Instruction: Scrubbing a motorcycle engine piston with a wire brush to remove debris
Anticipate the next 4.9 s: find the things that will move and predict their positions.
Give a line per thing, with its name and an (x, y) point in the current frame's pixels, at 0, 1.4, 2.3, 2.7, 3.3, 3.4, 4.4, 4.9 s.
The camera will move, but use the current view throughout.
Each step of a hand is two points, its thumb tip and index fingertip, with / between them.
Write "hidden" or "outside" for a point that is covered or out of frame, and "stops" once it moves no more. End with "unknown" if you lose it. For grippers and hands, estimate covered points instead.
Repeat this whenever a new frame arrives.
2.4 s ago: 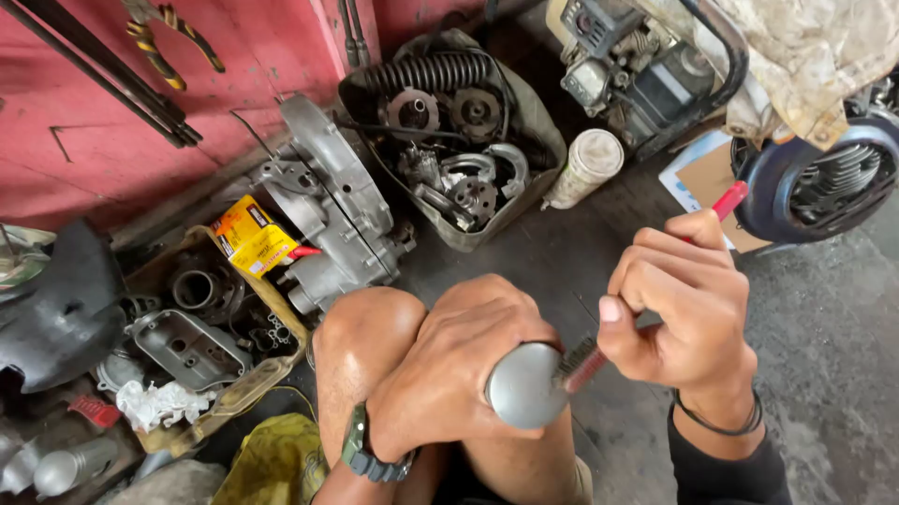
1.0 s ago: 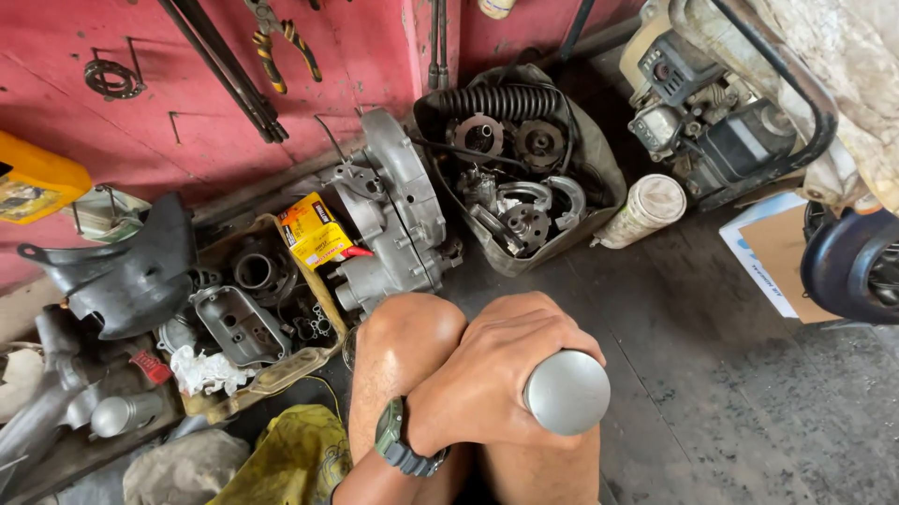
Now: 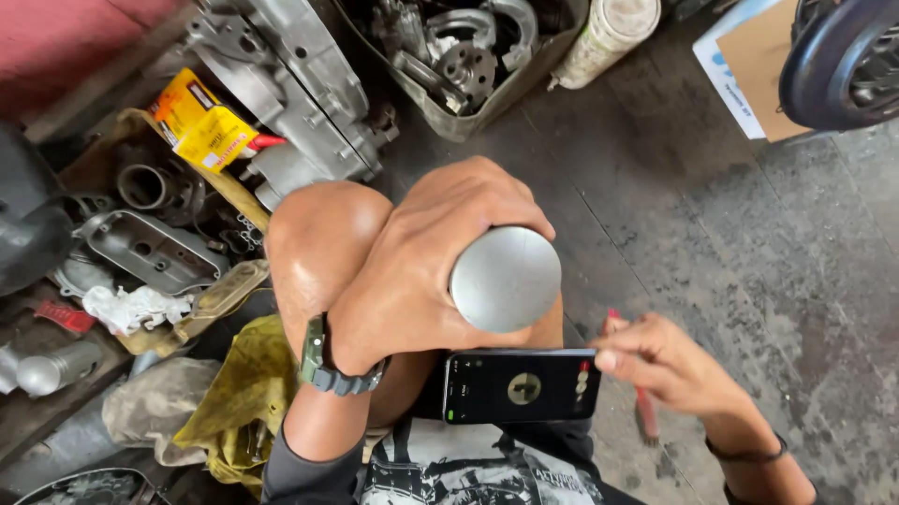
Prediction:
silver engine piston: (506, 279) (423, 303) (440, 320) (437, 325) (527, 367) (544, 360) (559, 323) (552, 309)
red-handled wire brush: (635, 379) hidden hidden (592, 472) (589, 447) (604, 406) (699, 267) (713, 234)
black smartphone: (521, 386) (513, 422) (502, 405) (489, 424) (502, 478) (493, 438) stops
left hand: (558, 310)/(544, 238) (473, 295)/(396, 261) (489, 325)/(414, 296) (505, 304)/(443, 272) (591, 389)/(570, 307) (595, 383)/(582, 307) (617, 317)/(596, 285) (600, 300)/(585, 271)
right hand: (599, 363)/(582, 390) (562, 402)/(544, 407) (546, 423)/(528, 416) (556, 433)/(529, 428) (552, 430)/(564, 452) (574, 396)/(585, 414) (650, 264)/(617, 256) (663, 248)/(651, 244)

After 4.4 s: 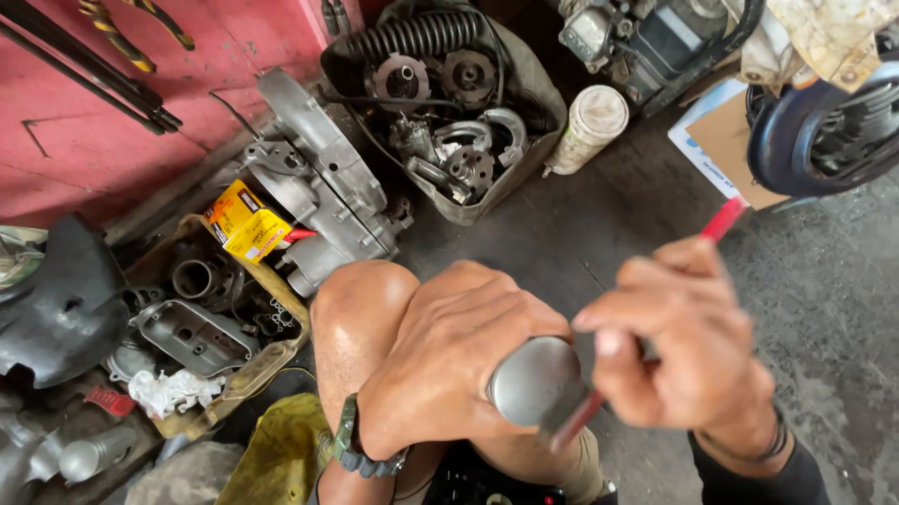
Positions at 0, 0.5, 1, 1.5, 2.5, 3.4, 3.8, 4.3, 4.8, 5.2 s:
silver engine piston: (535, 382) (533, 371) (525, 390) (535, 384) (524, 377) (524, 391) (512, 395) (514, 393) (514, 398) (501, 421)
red-handled wire brush: (646, 330) (651, 302) (632, 292) (625, 271) (611, 331) (634, 272) (602, 316) (598, 324) (589, 310) (575, 339)
left hand: (580, 374)/(564, 348) (570, 360)/(559, 337) (503, 270)/(529, 347) (554, 351)/(533, 365) (545, 367)/(546, 298) (571, 389)/(543, 354) (572, 386)/(538, 359) (564, 390)/(542, 351) (554, 415)/(546, 348) (541, 337)/(503, 402)
right hand: (604, 328)/(584, 323) (613, 315)/(607, 312) (594, 284)/(577, 285) (570, 273)/(633, 273) (550, 333)/(604, 332) (574, 273)/(622, 296) (554, 301)/(603, 322) (545, 302)/(599, 325) (531, 284)/(595, 309) (521, 323)/(578, 336)

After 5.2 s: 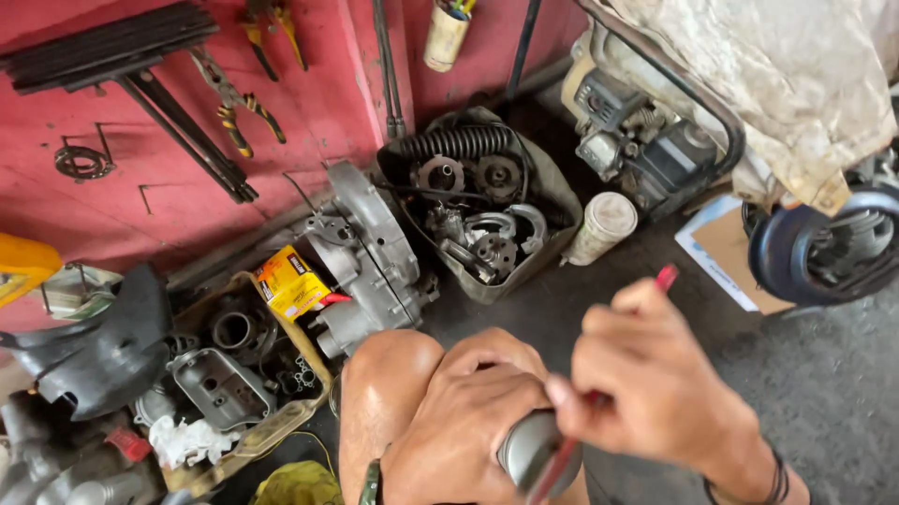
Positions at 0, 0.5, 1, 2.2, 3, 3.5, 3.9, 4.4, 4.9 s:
silver engine piston: (538, 452) (533, 448) (537, 448) (535, 447) (527, 454) (524, 462) (513, 465) (522, 454) (524, 459)
red-handled wire brush: (597, 396) (590, 397) (599, 396) (625, 349) (622, 361) (626, 358) (591, 406) (577, 418) (577, 408)
left hand: (571, 383)/(539, 437) (569, 421)/(536, 425) (577, 381)/(561, 410) (554, 354)/(557, 447) (550, 370)/(548, 442) (547, 439)/(539, 441) (540, 377)/(550, 422) (568, 446)/(550, 427) (560, 440)/(547, 434)
right hand: (552, 378)/(599, 394) (545, 377)/(593, 395) (554, 379)/(601, 398) (592, 320)/(638, 348) (581, 332)/(631, 361) (585, 330)/(635, 358) (548, 385)/(600, 408) (534, 397)/(590, 415) (528, 390)/(588, 413)

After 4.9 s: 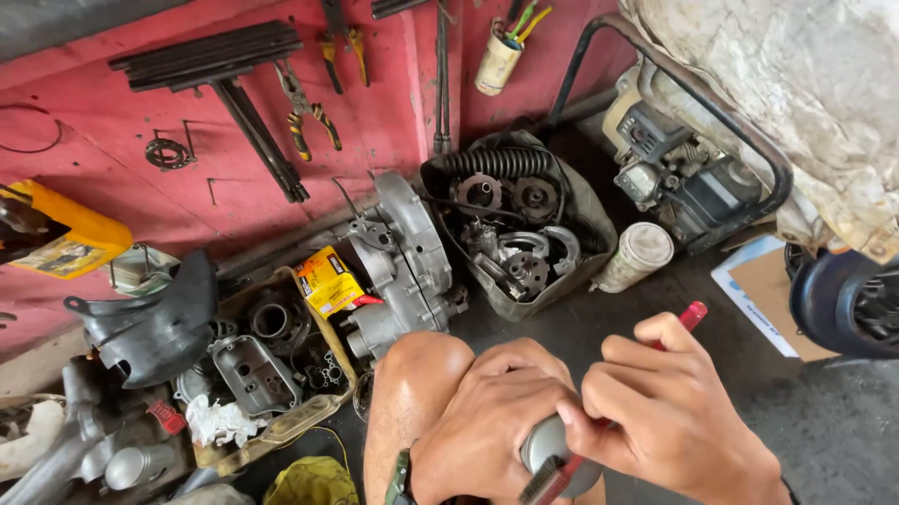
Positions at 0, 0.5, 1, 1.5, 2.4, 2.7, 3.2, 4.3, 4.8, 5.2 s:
red-handled wire brush: (611, 414) (613, 424) (616, 412) (629, 382) (617, 427) (641, 392) (621, 435) (644, 402) (645, 388) (647, 417)
left hand: (595, 438)/(580, 434) (587, 436)/(571, 435) (602, 428)/(566, 445) (577, 434)/(547, 461) (588, 453)/(550, 438) (589, 447)/(571, 439) (584, 461)/(577, 435) (595, 471)/(573, 434) (585, 445)/(567, 455) (588, 467)/(580, 436)
right hand: (564, 392)/(621, 420) (571, 396)/(623, 424) (579, 379)/(627, 410) (586, 354)/(633, 383) (573, 403)/(633, 429) (593, 373)/(645, 406) (579, 409)/(636, 435) (605, 373)/(651, 403) (607, 371)/(651, 393) (623, 372)/(681, 406)

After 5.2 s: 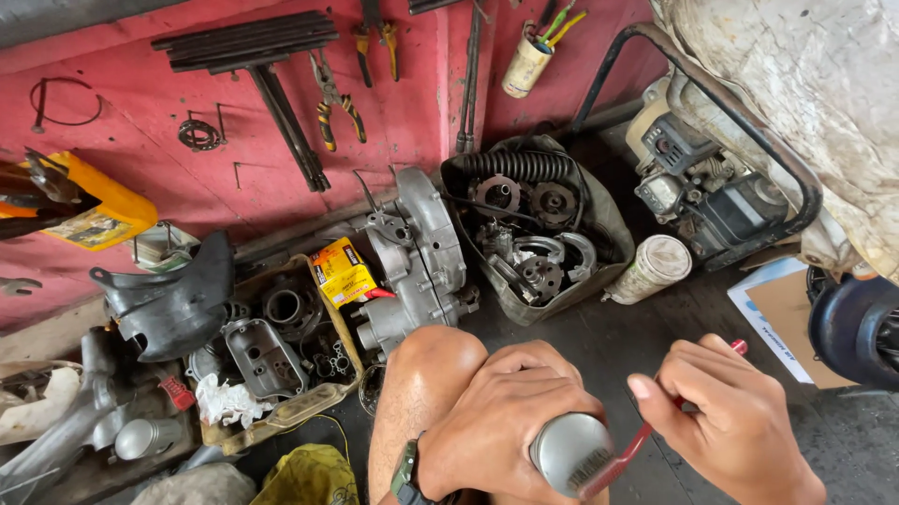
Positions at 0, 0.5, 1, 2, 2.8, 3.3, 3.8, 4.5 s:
silver engine piston: (572, 454) (570, 457) (569, 453) (574, 449) (569, 447) (557, 420) (504, 358) (498, 337)
red-handled wire brush: (662, 419) (635, 421) (636, 424) (646, 394) (644, 405) (635, 384) (630, 347) (554, 392)
left hand: (600, 462)/(594, 431) (604, 454)/(578, 439) (600, 451)/(581, 437) (589, 372)/(593, 431) (605, 444)/(596, 420) (598, 469)/(586, 389) (544, 371)/(517, 320) (533, 344)/(509, 300)
right hand: (640, 372)/(697, 411) (594, 389)/(650, 417) (598, 386)/(649, 414) (621, 353)/(672, 393) (609, 368)/(664, 407) (610, 344)/(654, 383) (622, 366)/(620, 347) (559, 395)/(539, 389)

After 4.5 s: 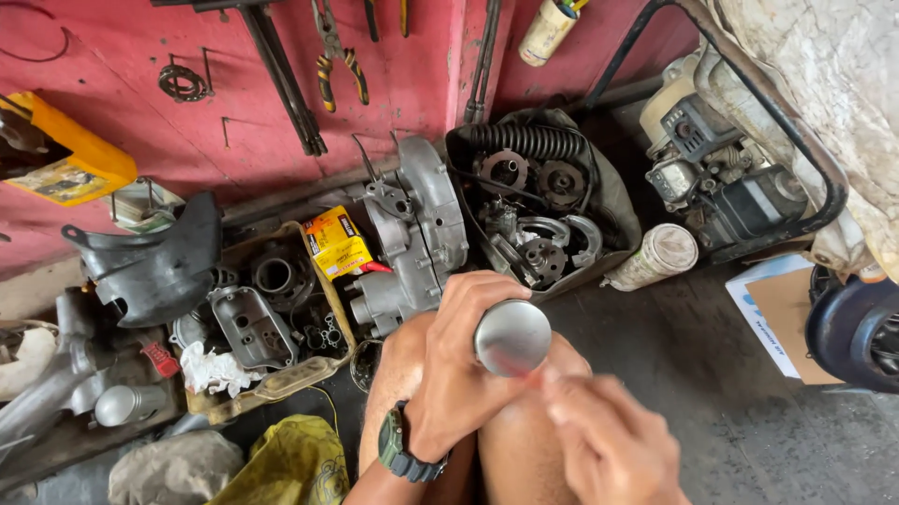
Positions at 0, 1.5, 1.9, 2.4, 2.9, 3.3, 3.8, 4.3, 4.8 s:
silver engine piston: (513, 338) (509, 362) (508, 364) (507, 369) (508, 375) (489, 377) (489, 386) (422, 452) (419, 399)
red-handled wire brush: (565, 394) (584, 375) (582, 386) (585, 377) (585, 384) (574, 380) (564, 392) (487, 476) (485, 422)
left hand: (551, 348)/(528, 298) (553, 372)/(527, 322) (551, 377)/(524, 324) (545, 374)/(522, 329) (551, 381)/(527, 335) (535, 385)/(509, 335) (538, 394)/(508, 342) (474, 474)/(443, 388) (480, 415)/(432, 345)
right hand: (570, 398)/(549, 391) (593, 390)/(582, 367) (592, 398)/(576, 375) (596, 393)/(587, 368) (593, 394)/(574, 373) (583, 391)/(567, 366) (564, 399)/(555, 386) (499, 457)/(481, 465) (490, 417)/(480, 411)

